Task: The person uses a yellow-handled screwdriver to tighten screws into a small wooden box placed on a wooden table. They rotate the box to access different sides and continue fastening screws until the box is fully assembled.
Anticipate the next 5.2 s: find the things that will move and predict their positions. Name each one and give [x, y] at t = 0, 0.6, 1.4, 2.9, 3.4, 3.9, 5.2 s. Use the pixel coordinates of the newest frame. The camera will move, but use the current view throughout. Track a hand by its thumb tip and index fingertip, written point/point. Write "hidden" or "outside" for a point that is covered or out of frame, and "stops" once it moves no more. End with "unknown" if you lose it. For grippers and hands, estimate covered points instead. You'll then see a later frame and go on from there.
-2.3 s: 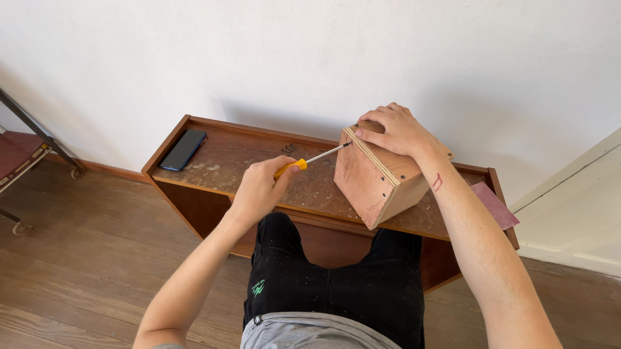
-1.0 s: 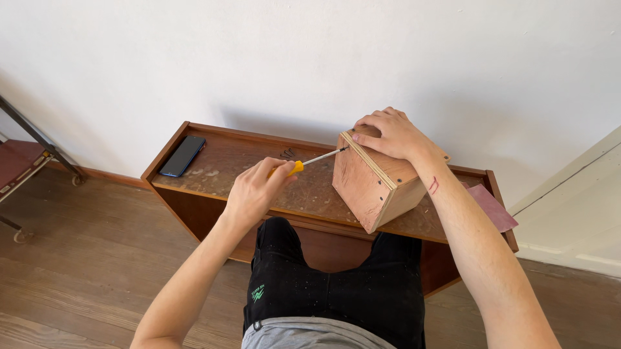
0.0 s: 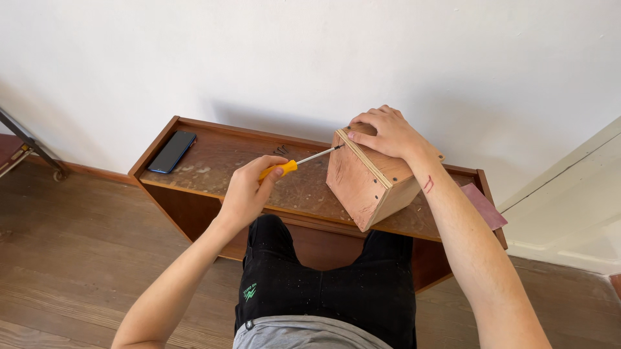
left hand: [281, 169]/[287, 163] [282, 176]/[290, 165] [284, 177]/[288, 163] [282, 174]/[291, 168] [277, 173]/[271, 163] [282, 173]/[282, 165] [283, 181]/[275, 172]

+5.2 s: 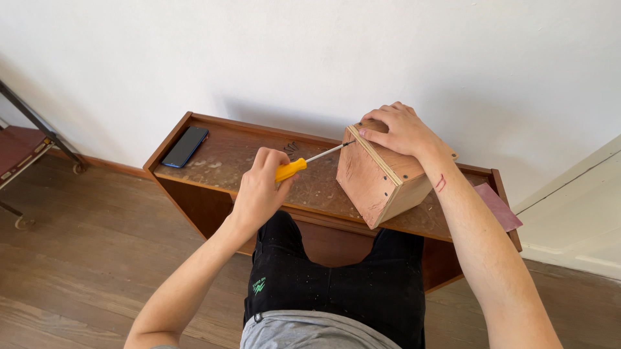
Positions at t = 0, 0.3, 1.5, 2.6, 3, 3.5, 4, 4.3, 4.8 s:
yellow-handled screwdriver: [306, 162] [305, 160] [303, 161] [303, 162] [303, 164] [303, 164] [304, 165] [303, 163] [288, 174]
small black screw: [350, 142] [350, 142] [350, 143] [351, 143] [351, 143] [351, 143] [351, 143] [350, 143] [328, 151]
left hand: [293, 177]/[285, 167] [294, 171]/[286, 161] [291, 164]/[289, 156] [287, 177]/[290, 161] [284, 167]/[290, 166] [291, 178]/[288, 166] [288, 183]/[289, 165] [291, 172]/[288, 164] [278, 178]/[276, 181]

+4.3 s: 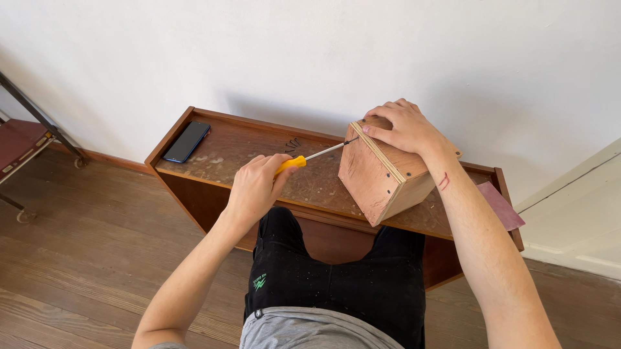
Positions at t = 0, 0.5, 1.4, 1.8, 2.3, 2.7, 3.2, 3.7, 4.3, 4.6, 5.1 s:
yellow-handled screwdriver: [306, 159] [291, 170] [280, 175] stops
small black screw: [353, 140] [331, 147] [320, 176] [321, 175] hidden hidden hidden hidden hidden hidden hidden
small black screw: [388, 174] [388, 174] [388, 174] [388, 174] [388, 174] [388, 174] [388, 174] [387, 163] [364, 137] [353, 135] [345, 139]
left hand: [293, 168]/[290, 160] [280, 174]/[278, 177] [279, 179]/[281, 169] [315, 175]/[314, 173] [291, 151]/[288, 153] [299, 147]/[297, 147] [360, 173]/[339, 130] [363, 163]/[350, 152] [357, 159]/[340, 151] [369, 182]/[342, 144] [364, 181]/[340, 154]
right hand: [364, 130]/[368, 120] [363, 131]/[367, 120] [363, 131]/[367, 120] [362, 131]/[367, 119] [361, 130]/[367, 119] [362, 131]/[368, 119] [406, 143]/[410, 125] [419, 146]/[403, 138] [382, 111]/[391, 135] [357, 110]/[377, 134] [346, 116]/[368, 139]

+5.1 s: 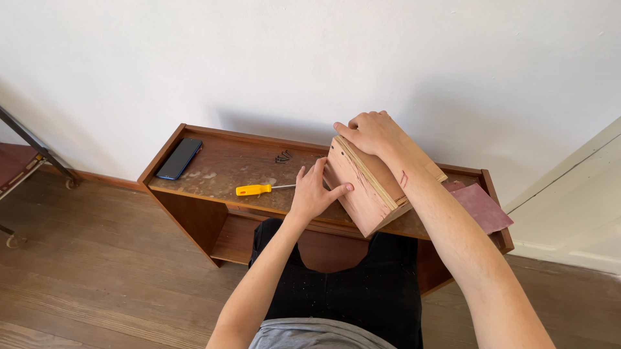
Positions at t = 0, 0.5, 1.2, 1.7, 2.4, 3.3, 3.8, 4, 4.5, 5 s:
yellow-handled screwdriver: [271, 188] [271, 188] [291, 174] [294, 167] [295, 171] [296, 168] [296, 176] [295, 175] [293, 174] [292, 170]
left hand: [354, 187]/[329, 162] [302, 187]/[299, 175] [285, 185]/[286, 173] [287, 177]/[288, 166] [284, 181]/[289, 170] [287, 177]/[286, 171] [284, 175]/[291, 181] [287, 191]/[284, 181] [281, 181]/[288, 178] [283, 183]/[282, 173]
right hand: [332, 125]/[356, 146] [342, 152]/[349, 136] [347, 147]/[346, 136] [347, 149]/[348, 136] stops

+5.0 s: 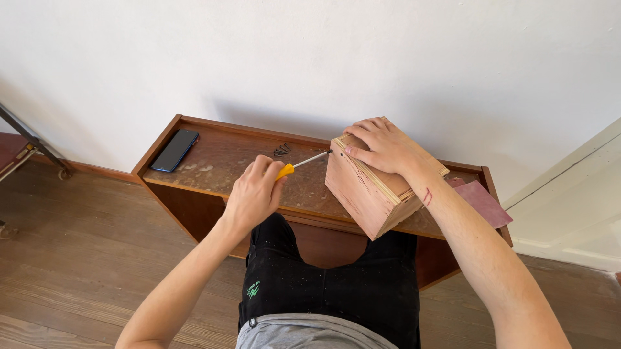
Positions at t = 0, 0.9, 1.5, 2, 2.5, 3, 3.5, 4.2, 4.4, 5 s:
left hand: [283, 180]/[282, 170] [279, 175]/[277, 163] [283, 178]/[285, 174] [277, 170]/[283, 188] [277, 179]/[277, 163] [279, 175]/[288, 180] [277, 179]/[270, 167] [272, 176]/[273, 162] [273, 180]/[269, 172] [270, 175]/[278, 165]

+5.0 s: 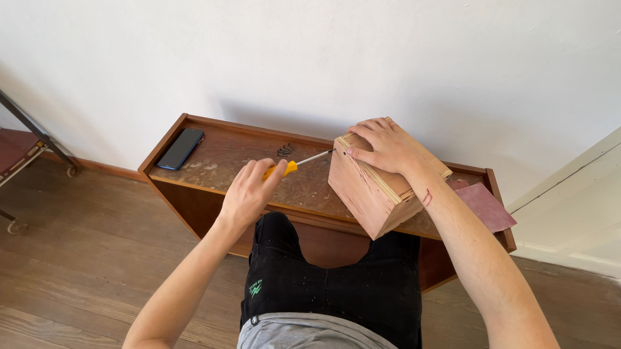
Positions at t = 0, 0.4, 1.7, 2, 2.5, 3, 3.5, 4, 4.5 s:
left hand: [274, 174]/[282, 164] [278, 160]/[281, 182] [276, 174]/[279, 161] [276, 176]/[281, 165] [278, 173]/[281, 165] [285, 185]/[286, 174] [279, 172]/[289, 178] [276, 174]/[280, 166] [278, 177]/[273, 167]

